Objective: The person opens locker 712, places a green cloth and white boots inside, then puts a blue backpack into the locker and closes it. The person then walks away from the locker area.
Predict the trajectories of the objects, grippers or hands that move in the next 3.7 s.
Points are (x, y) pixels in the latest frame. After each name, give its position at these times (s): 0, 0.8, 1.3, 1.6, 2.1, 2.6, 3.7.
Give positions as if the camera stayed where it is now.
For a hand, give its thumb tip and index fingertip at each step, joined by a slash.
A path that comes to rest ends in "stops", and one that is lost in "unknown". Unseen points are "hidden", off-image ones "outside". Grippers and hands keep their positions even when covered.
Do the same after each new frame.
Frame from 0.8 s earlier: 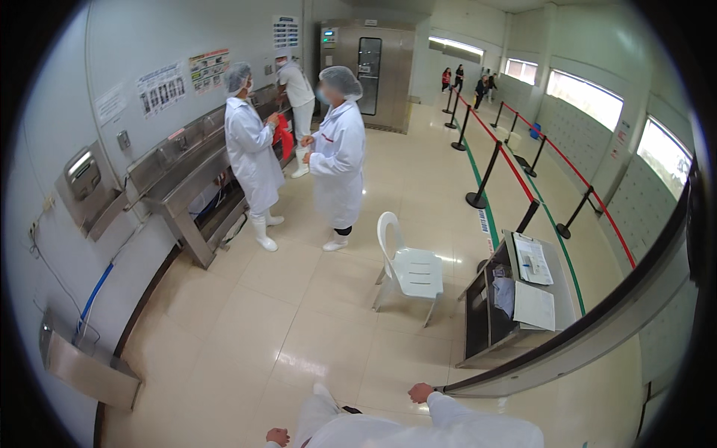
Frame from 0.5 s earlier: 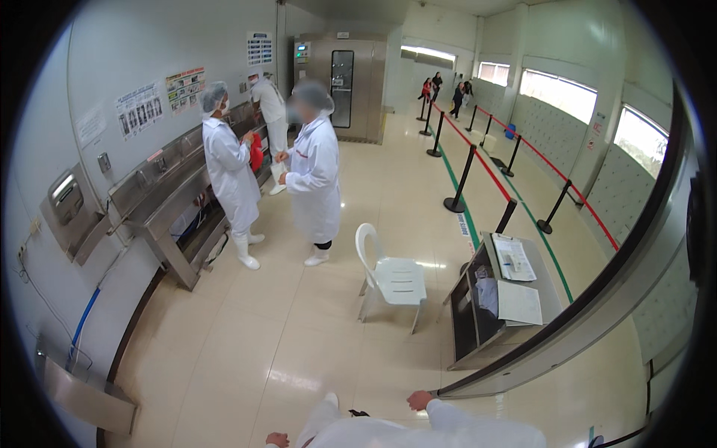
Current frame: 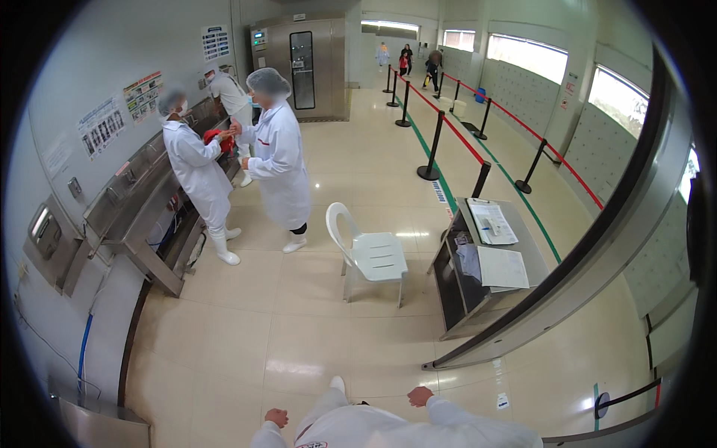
left hand: (284, 411)/(284, 415) (281, 419)/(282, 423) (265, 409)/(267, 415) (244, 387)/(244, 389) (246, 370)/(247, 374) (251, 333)/(250, 336) (252, 313)/(251, 315)
right hand: (406, 402)/(407, 402) (397, 393)/(398, 392) (386, 384)/(385, 383) (344, 343)/(347, 344) (373, 373)/(377, 377) (356, 332)/(358, 334) (353, 326)/(355, 327)

